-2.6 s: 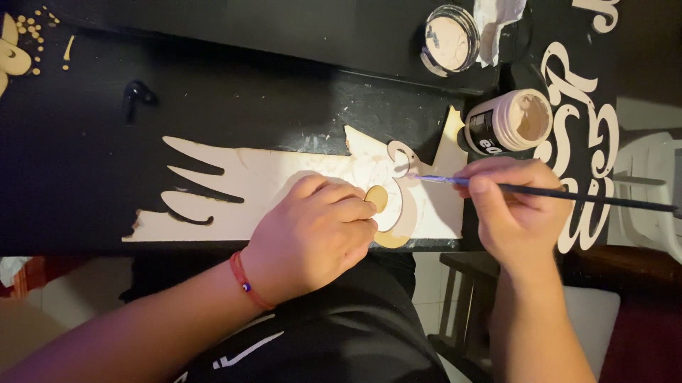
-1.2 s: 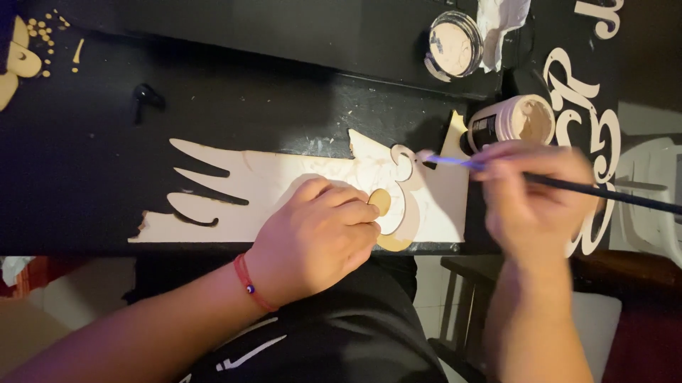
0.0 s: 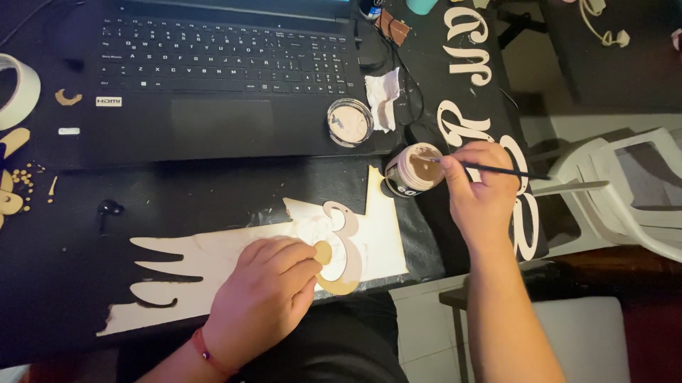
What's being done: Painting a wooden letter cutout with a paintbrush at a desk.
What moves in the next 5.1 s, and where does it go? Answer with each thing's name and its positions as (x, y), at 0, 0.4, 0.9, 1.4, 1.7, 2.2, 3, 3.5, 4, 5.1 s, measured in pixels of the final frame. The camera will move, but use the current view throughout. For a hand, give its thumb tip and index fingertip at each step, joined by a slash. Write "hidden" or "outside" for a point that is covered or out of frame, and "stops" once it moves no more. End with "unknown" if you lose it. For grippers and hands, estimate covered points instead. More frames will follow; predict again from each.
long black-handled paintbrush: (485, 168) (534, 203) (453, 297) (444, 300) (440, 293) (447, 292) (445, 297) (433, 287) (422, 297) (423, 307)
left hand: (312, 276)/(315, 278) (311, 277)/(319, 271) (303, 278)/(316, 270) (306, 276)/(315, 273) (305, 272)/(313, 275) (302, 271)/(313, 277) stops
right hand: (448, 156)/(453, 161) (514, 188)/(503, 200) (411, 292)/(413, 291) (402, 295)/(403, 294) (401, 291)/(404, 290) (406, 289)/(407, 290) (398, 298)/(398, 293) (390, 286)/(393, 284) (377, 294)/(380, 288) (374, 299)/(380, 296)

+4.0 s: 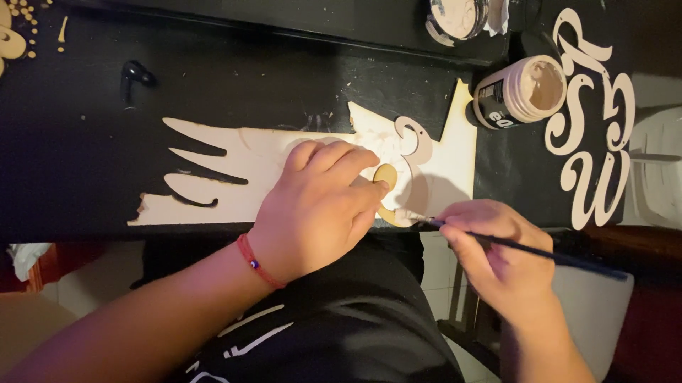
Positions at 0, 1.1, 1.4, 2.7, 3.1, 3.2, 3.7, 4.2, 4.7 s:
long black-handled paintbrush: (511, 245) (513, 256) (519, 257) outside (650, 95) (645, 96) (647, 92) (653, 165) (519, 234)
wooden script letter E cutout: (417, 172) (415, 171) (415, 172) (432, 176) (429, 176) (431, 177) (433, 176) (434, 177) (423, 171)
left hand: (368, 190)/(379, 199) (362, 194)/(377, 197) (362, 196)/(380, 196) (369, 199)/(399, 177) (367, 190)/(390, 178) (371, 193)/(396, 174) (380, 192)/(400, 171) (379, 196)/(399, 167) (363, 187)/(387, 172)
right hand: (450, 231)/(457, 225) (447, 237)/(455, 235) (464, 239)/(467, 239) (644, 89)/(659, 84) (605, 73)/(609, 87) (601, 76)/(603, 86) (614, 75)/(611, 85) (663, 150)/(641, 164) (475, 214)/(486, 216)

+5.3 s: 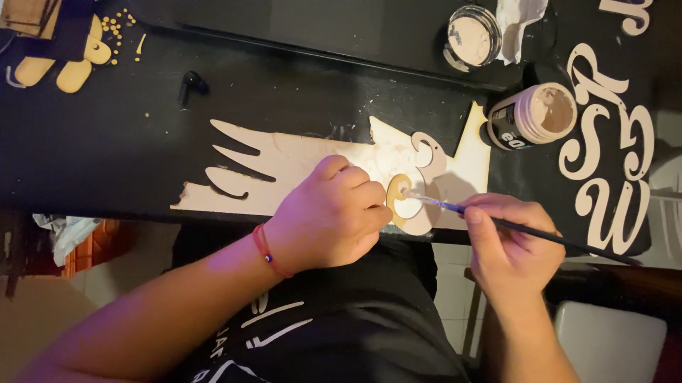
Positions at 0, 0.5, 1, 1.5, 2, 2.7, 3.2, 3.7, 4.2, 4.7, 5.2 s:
long black-handled paintbrush: (519, 228) (502, 219) (503, 218) (516, 207) (508, 198) (510, 178) (528, 183) (523, 196) (517, 202) (532, 205) (522, 224)
right hand: (469, 207)/(480, 214) (458, 199)/(466, 204) (453, 203)/(462, 208) (460, 197)/(469, 204) (460, 189)/(471, 193) (456, 178)/(463, 176) (473, 176)/(485, 182) (478, 187)/(487, 192) (467, 195)/(473, 202) (480, 197)/(491, 202) (467, 205)/(478, 208)

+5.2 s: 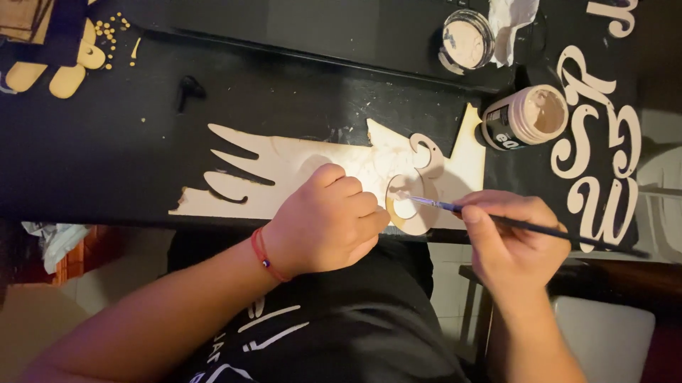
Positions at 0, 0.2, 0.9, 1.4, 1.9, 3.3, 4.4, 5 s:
long black-handled paintbrush: (520, 224) (502, 240) (499, 235) (498, 228) (499, 227) (475, 192) (520, 264) (524, 243)
left hand: (376, 222)/(361, 228) (380, 235)/(364, 237) (372, 231)/(361, 238) (358, 224)/(355, 237) (356, 223)/(349, 238) (347, 217)/(367, 230) stops
right hand: (466, 207)/(477, 210) (455, 217)/(466, 219) (448, 218)/(458, 219) (451, 216)/(458, 218) (443, 214)/(452, 214) (433, 210)/(435, 204) (473, 253)/(480, 251) (467, 231)/(472, 233)

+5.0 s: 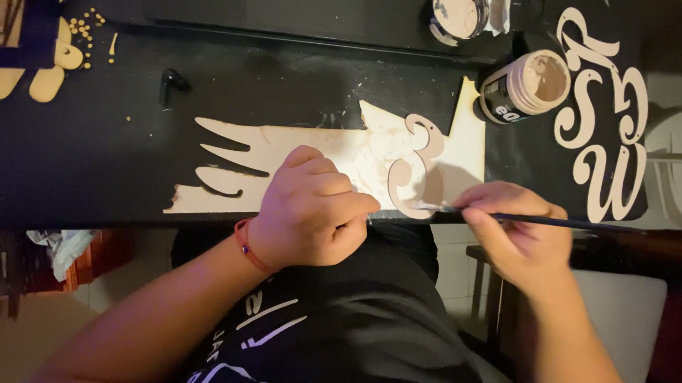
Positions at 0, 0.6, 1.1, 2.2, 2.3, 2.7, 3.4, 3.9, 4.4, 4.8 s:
long black-handled paintbrush: (527, 219) (541, 211) (578, 213) (585, 215) (556, 189) (613, 171) (559, 265) (563, 281) (634, 292) outside
wooden script letter E cutout: (426, 163) (426, 163) (426, 163) (426, 163) (426, 163) (426, 163) (426, 166) (421, 165) (428, 170) (570, 46)
left hand: (342, 204)/(365, 214) (341, 204)/(364, 216) (345, 199)/(370, 211) (383, 202)/(394, 179) (379, 199)/(389, 190) (375, 200)/(379, 201) (409, 241)/(420, 200) (423, 228)/(418, 195) (434, 235)/(429, 215) (586, 103)/(577, 95)
right hand: (468, 211)/(473, 213) (503, 205)/(506, 210) (568, 205)/(564, 211) (568, 205)/(572, 204) (554, 184)/(551, 188) (595, 159)/(606, 161) (537, 283)/(555, 274) (537, 287)/(559, 287) (601, 291)/(623, 293) outside

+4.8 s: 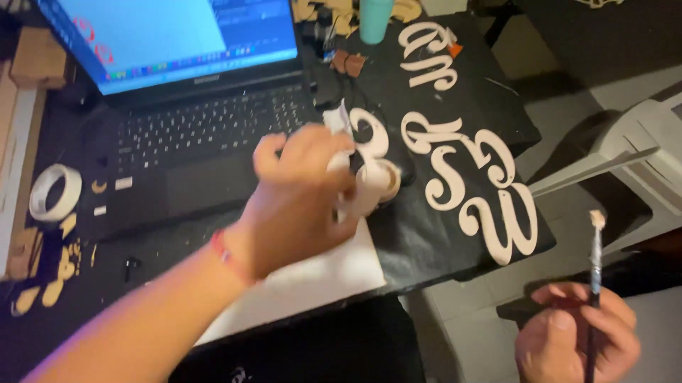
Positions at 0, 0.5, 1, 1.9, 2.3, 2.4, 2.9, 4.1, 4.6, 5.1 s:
long black-handled paintbrush: (594, 303) (647, 291) (625, 272) (631, 275) (629, 275) (631, 276) (611, 296) (421, 166) (439, 164) (459, 172)
wooden script letter E cutout: (371, 160) (387, 80) (386, 69) stops
slim curved wooden letter stem: (437, 137) (437, 137) (437, 137) (437, 137) (441, 134) (440, 134) (432, 178) (284, 284) stops
left hand: (351, 209)/(338, 208) (393, 93)/(386, 85) (406, 55)/(404, 41) (415, 115)/(419, 111) (418, 130)/(417, 132) (418, 130)/(418, 131) (408, 144)/(402, 157) (244, 286)/(243, 291) (249, 282)/(250, 285) (248, 283)/(249, 286)
right hand: (566, 311)/(590, 315) (616, 319)/(633, 311) (591, 302)/(615, 301) (639, 318)/(620, 294) (619, 308)/(622, 292) (624, 318)/(624, 296) (602, 314)/(617, 322) (394, 172)/(398, 172) (419, 165)/(422, 164) (442, 170)/(444, 173)

